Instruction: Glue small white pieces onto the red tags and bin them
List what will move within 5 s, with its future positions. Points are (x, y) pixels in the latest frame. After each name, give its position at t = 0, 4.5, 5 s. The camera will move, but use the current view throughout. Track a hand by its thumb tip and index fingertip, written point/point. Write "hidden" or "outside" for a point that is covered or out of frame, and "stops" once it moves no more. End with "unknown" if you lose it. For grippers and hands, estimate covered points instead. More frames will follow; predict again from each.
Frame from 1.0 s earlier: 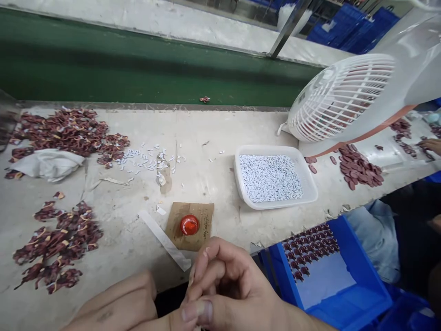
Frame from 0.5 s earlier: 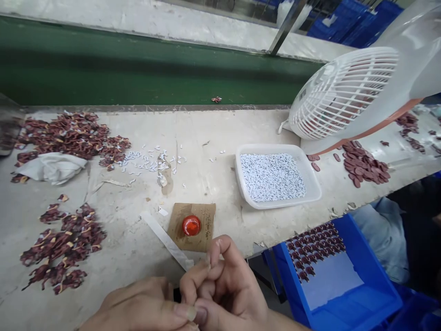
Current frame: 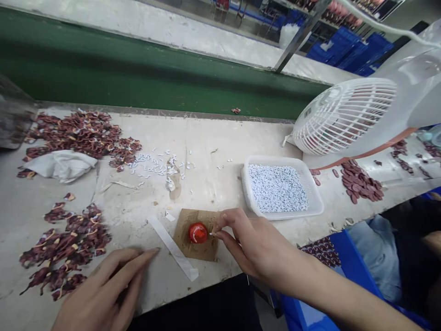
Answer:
small white piece: hidden (223, 307) (202, 239)
right hand: (222, 235)/(217, 232) (233, 296)/(231, 255) (209, 241)/(219, 250)

